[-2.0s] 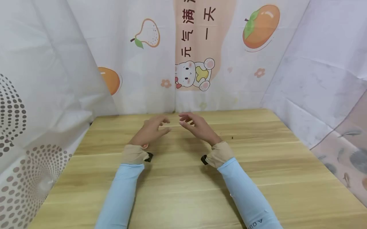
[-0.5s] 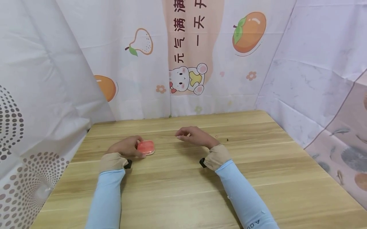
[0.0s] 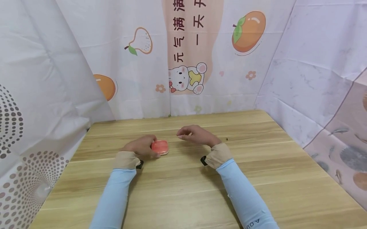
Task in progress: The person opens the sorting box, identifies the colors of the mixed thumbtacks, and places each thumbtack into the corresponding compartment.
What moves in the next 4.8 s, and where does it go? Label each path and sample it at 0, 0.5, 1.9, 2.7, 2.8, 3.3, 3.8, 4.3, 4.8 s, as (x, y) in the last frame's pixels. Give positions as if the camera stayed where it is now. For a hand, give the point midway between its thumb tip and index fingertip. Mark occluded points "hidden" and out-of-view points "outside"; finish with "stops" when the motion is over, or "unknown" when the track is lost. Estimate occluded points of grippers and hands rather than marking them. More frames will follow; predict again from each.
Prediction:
small orange sorting box with clear hinged lid: (159, 148) (176, 150) (181, 152) stops
left hand: (160, 150) (176, 153) (182, 156) stops
right hand: (181, 137) (187, 138) (187, 154) (187, 155) (188, 154) (189, 154) stops

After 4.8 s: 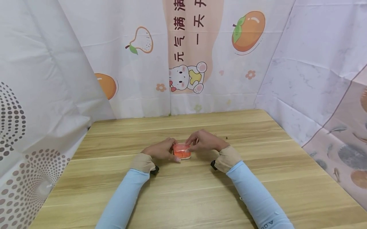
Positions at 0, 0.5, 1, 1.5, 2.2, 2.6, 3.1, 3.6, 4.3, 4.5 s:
right hand: (190, 150) (190, 149) (190, 147) (190, 143) (190, 140) (190, 138) (190, 136) (190, 135) (206, 134) (209, 135)

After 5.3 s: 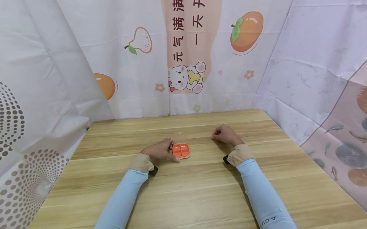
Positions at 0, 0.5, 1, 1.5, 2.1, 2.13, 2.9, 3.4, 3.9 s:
pale yellow thumbtack: hidden hidden hidden (216, 123) (214, 124) (214, 124) (211, 131) (206, 134) (202, 136)
right hand: (216, 138) (218, 138) (217, 135) (222, 124) (221, 124) (220, 125) (216, 131) (210, 134) (206, 136)

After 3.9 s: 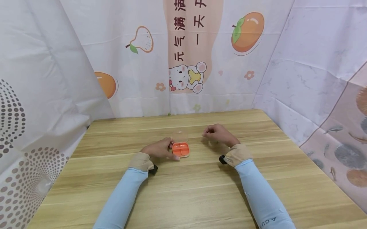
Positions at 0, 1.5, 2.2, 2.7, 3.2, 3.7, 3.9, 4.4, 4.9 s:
pale yellow thumbtack: (202, 135) (192, 139) (188, 141) (184, 143) (180, 144) (178, 146) stops
right hand: (207, 135) (197, 139) (191, 143) (187, 145) (183, 145) (182, 147) (181, 147) (181, 147) (185, 147)

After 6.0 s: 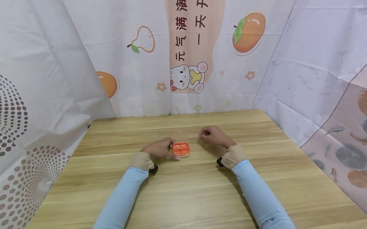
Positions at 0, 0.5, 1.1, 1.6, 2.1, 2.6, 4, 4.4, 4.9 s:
black thumbtack: hidden hidden hidden hidden (226, 137) (225, 137) (223, 135) (223, 126) (229, 120)
right hand: (203, 138) (213, 133) (223, 133) (230, 135) (231, 138) (230, 136) (228, 136) (227, 127) (234, 122)

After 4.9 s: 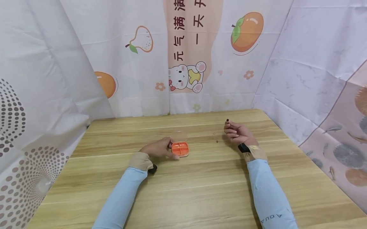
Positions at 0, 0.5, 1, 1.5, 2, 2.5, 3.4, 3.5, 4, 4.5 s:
black thumbtack: (228, 120) (224, 127) (221, 130) (219, 131) (217, 130) (213, 131) (208, 132) (207, 133) (205, 133) (201, 134)
right hand: (233, 122) (230, 126) (227, 130) (225, 131) (222, 131) (218, 131) (212, 132) (212, 132) (209, 133) (206, 134)

